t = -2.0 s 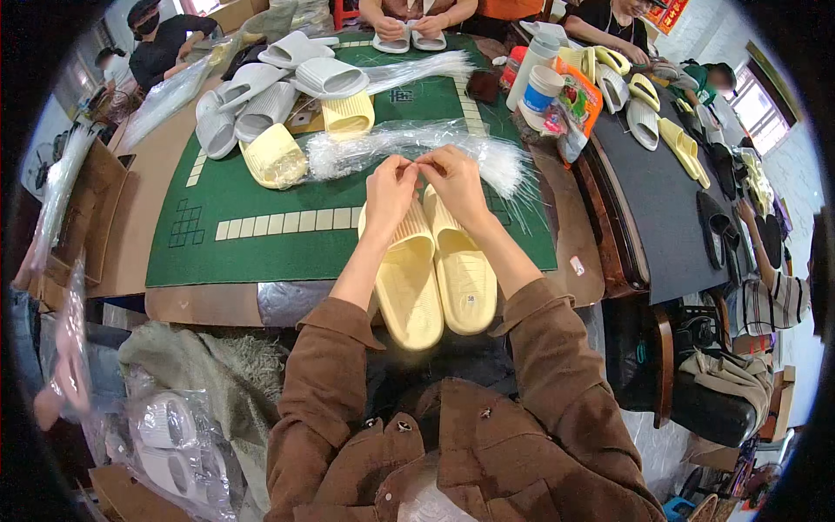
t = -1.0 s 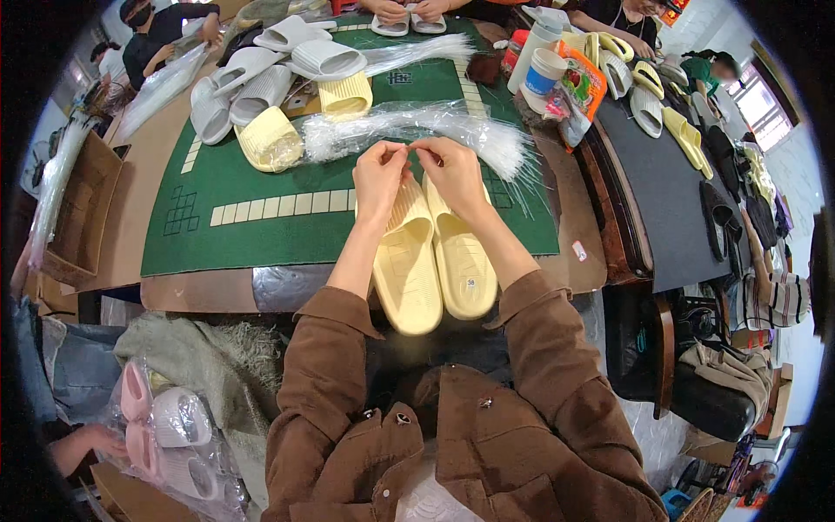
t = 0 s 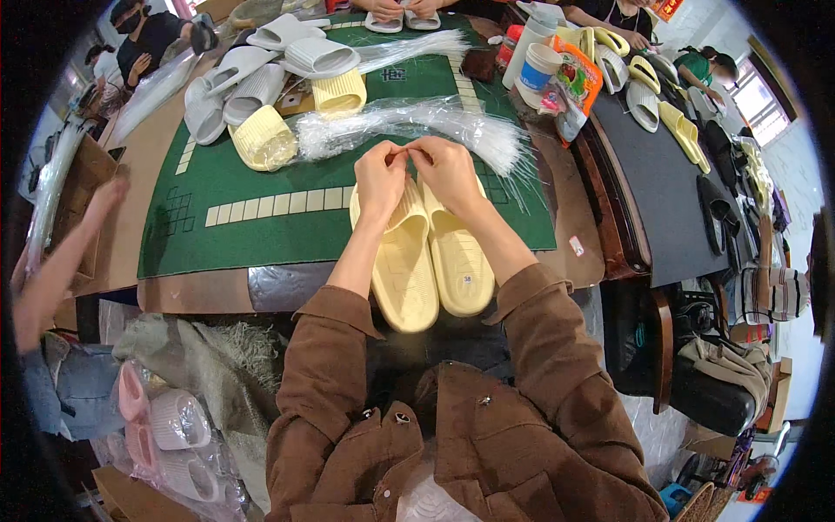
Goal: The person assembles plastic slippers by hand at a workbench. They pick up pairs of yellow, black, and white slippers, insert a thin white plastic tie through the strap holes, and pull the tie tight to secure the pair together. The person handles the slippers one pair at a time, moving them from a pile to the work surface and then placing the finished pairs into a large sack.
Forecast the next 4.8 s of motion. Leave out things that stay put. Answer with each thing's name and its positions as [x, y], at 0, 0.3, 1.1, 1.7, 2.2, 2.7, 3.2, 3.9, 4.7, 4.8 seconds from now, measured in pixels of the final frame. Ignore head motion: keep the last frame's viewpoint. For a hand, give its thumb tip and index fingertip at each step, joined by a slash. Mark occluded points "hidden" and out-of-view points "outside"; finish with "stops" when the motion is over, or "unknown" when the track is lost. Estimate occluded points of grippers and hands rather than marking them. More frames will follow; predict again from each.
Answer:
yellow slipper: [401, 260] [401, 260] [391, 236] [261, 242] [142, 245] [153, 242] [150, 253] stops
yellow slipper: [459, 251] [459, 251] [467, 237] [329, 229] [177, 230] [181, 228] stops
black slipper: [711, 214] [711, 214] [711, 214] [711, 214] [687, 193] [662, 184] [659, 201] [668, 212] [390, 247] [387, 246]
black slipper: hidden hidden hidden [730, 178] [730, 178] [730, 178] [700, 180] [687, 158] [429, 186] [433, 197]
thin white plastic tie: [406, 149] [404, 150] [451, 163] hidden hidden hidden hidden hidden hidden hidden
left hand: [401, 151]/[406, 154] [403, 156]/[404, 153] [484, 269]/[483, 220] [342, 260]/[347, 217] [189, 237]/[178, 209] [191, 223]/[186, 204] [194, 226]/[189, 206] [293, 266]/[297, 249] [376, 253]/[376, 206] [356, 249]/[372, 202]
right hand: [415, 150]/[410, 144] [413, 152]/[410, 150] [460, 163]/[455, 158] [697, 237]/[695, 230] [688, 223]/[706, 221] [669, 239]/[681, 222] [682, 180]/[692, 187] [689, 198]/[687, 183] [437, 235]/[433, 200] [468, 215]/[463, 192]

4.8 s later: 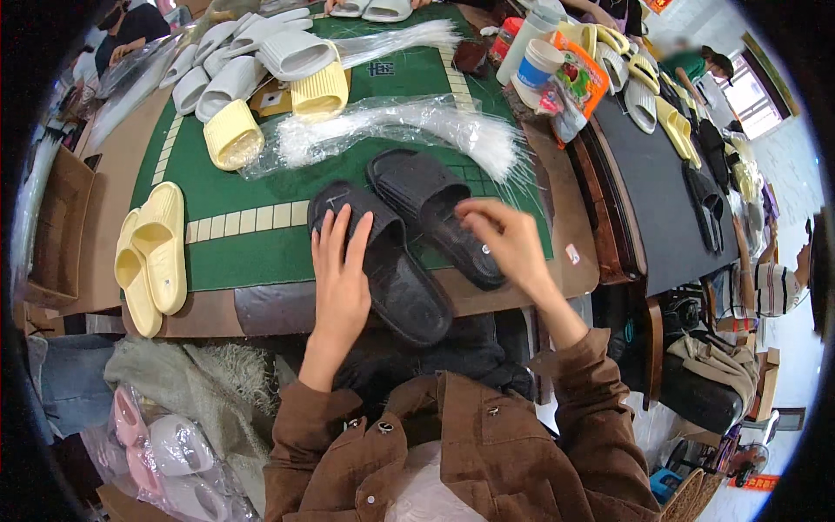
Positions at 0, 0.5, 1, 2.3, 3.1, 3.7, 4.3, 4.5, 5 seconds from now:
black slipper: [434, 217] [442, 250] [452, 242] stops
left hand: [349, 265]/[366, 215] [341, 256]/[371, 214] [364, 239]/[366, 199] [362, 248]/[364, 206] [349, 251]/[347, 207] [361, 240]/[360, 199] [360, 244]/[346, 203] [401, 241]/[398, 197] [388, 251]/[376, 209]
right hand: [467, 227]/[461, 201] [464, 240]/[472, 205] [558, 355]/[553, 353] [520, 371]/[534, 376] [516, 375]/[530, 380] [522, 388]/[530, 394] [664, 209]/[663, 201] [691, 226]/[695, 221] [692, 204]/[695, 195]

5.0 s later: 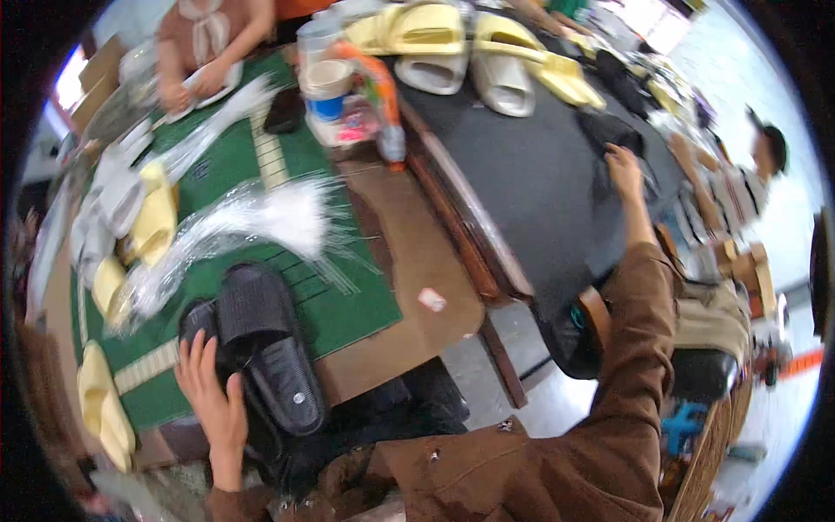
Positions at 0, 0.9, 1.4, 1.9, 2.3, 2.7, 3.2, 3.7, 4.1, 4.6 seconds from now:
black slipper: [608, 141] [495, 208] [415, 214] [403, 246] [392, 273] stops
black slipper: [634, 146] [563, 190] [529, 256] [489, 229] [430, 326] stops
thin white plastic tie: hidden hidden hidden hidden hidden hidden hidden [208, 302] [226, 270] [228, 277]
left hand: [235, 370]/[210, 339] [256, 345]/[244, 309] [262, 343]/[244, 309] [259, 345]/[242, 311] [225, 243]/[220, 226] [235, 243]/[229, 221] [225, 244]/[217, 224] [203, 296]/[201, 273] [217, 292]/[214, 272] [218, 289]/[217, 290]
right hand: [607, 153]/[608, 142] [509, 247]/[499, 243] [406, 239]/[401, 226] [378, 248]/[380, 239] [356, 256]/[349, 244] [404, 241]/[389, 221] [766, 271]/[765, 235] [191, 298]/[192, 297] [244, 273]/[241, 268] [241, 263]/[242, 262]

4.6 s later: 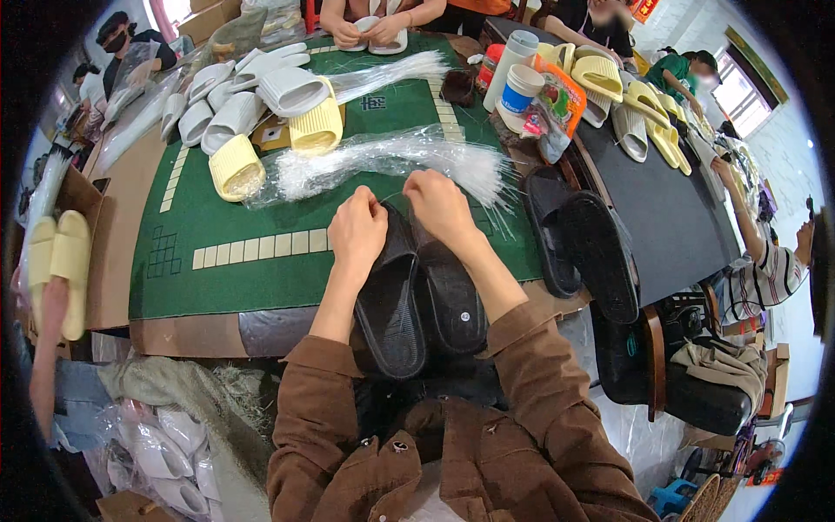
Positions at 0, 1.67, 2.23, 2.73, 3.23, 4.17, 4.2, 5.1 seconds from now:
black slipper: [389, 295] [384, 283] [232, 294] [177, 299] stops
black slipper: [451, 281] [460, 272] [288, 287] [212, 272] stops
black slipper: [551, 232] [551, 232] [551, 232] [551, 281] [505, 295] [417, 320] [416, 320] [412, 301]
black slipper: [603, 257] [597, 255] [597, 268] [571, 288] [521, 266] [466, 297] [469, 303] [521, 264]
left hand: [373, 205]/[370, 206] [440, 275]/[450, 232] [252, 287]/[265, 251] [204, 267]/[202, 235] [490, 314]/[454, 244] [417, 283]/[425, 243] [417, 283]/[428, 242] [383, 270]/[417, 228]
right hand: [412, 188]/[410, 189] [614, 248]/[638, 236] [618, 260]/[619, 256] [586, 286]/[577, 269] [601, 280]/[557, 262] [512, 286]/[510, 275] [509, 287]/[511, 275] [530, 322]/[548, 279]

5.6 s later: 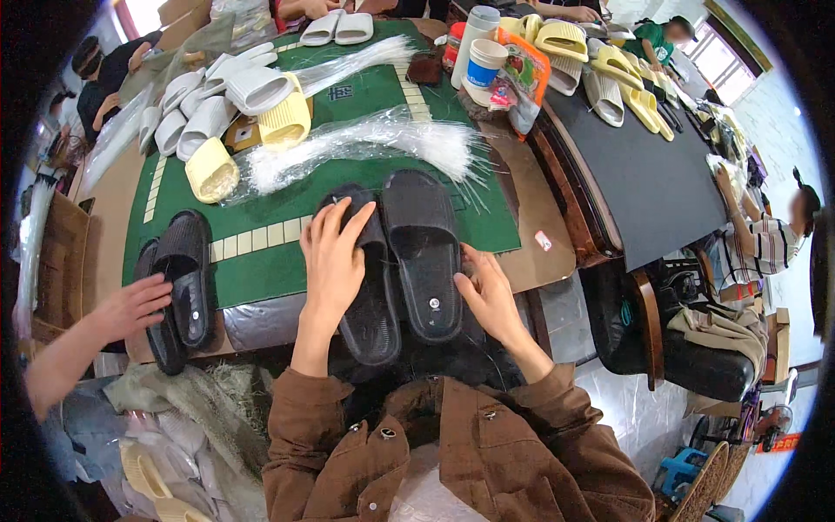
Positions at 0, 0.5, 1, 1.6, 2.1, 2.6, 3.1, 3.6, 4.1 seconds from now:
black slipper: [364, 277] [349, 268] [349, 268] [349, 268] [349, 268] [349, 268] [358, 265] [357, 264] [369, 268]
thin white plastic tie: hidden [560, 219] [571, 177] [555, 218] [396, 265] [396, 265] [372, 187] [364, 184] [379, 182]
left hand: [345, 250]/[368, 204] [350, 247]/[376, 207] [372, 295]/[386, 278] [372, 331]/[376, 320] [364, 299]/[364, 274] [417, 269]/[372, 245] [415, 260]/[386, 258] [413, 259]/[384, 257] [385, 255]/[376, 252]
right hand: [466, 279]/[464, 246] [551, 230]/[523, 212] [566, 194]/[559, 165] [555, 235]/[549, 226] [425, 263]/[428, 234] [416, 247]/[415, 239] [390, 179]/[392, 175] [360, 188]/[366, 178] [375, 167]/[376, 171]

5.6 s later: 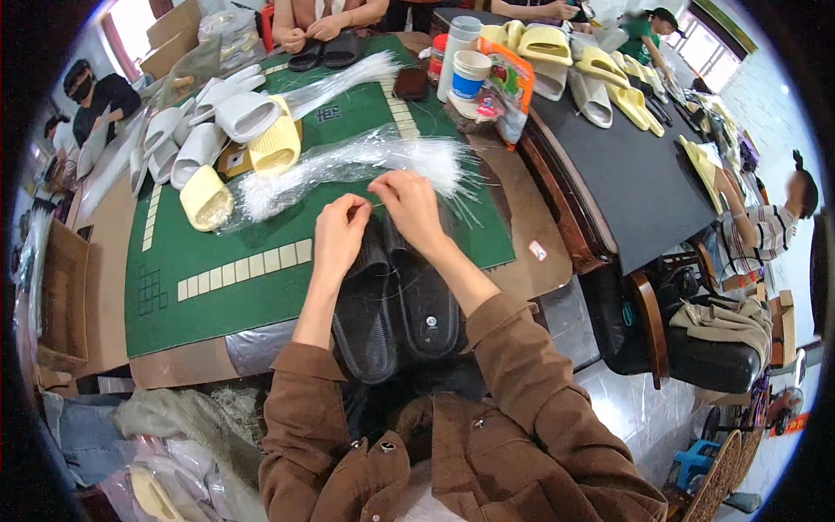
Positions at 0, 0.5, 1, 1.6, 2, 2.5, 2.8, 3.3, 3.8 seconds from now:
black slipper: [364, 300] [364, 300] [364, 300] [337, 292] [206, 307] [152, 327] [142, 336] stops
black slipper: [423, 282] [423, 282] [423, 282] [400, 274] [244, 279] [183, 299] [161, 306] stops
yellow slipper: [601, 67] [601, 67] [601, 67] [601, 67] [603, 83] [674, 179] [658, 199] [653, 185] [558, 271]
yellow slipper: [544, 44] [544, 44] [544, 44] [544, 44] [544, 44] [612, 171] [606, 171] [597, 168] [518, 195]
left hand: [365, 206]/[364, 205] [368, 210]/[368, 210] [364, 207]/[367, 202] [445, 321]/[433, 273] [264, 304]/[256, 267] [184, 299]/[178, 273] [167, 296]/[154, 273] [310, 302]/[309, 282] [328, 309]/[328, 290]
right hand: [375, 187]/[377, 188] [426, 153]/[409, 158] [687, 182]/[683, 168] [614, 90]/[623, 80] [610, 103]/[611, 108] [669, 238]/[667, 232] [643, 237]/[641, 228] [616, 166]/[619, 145] [571, 202]/[571, 199]

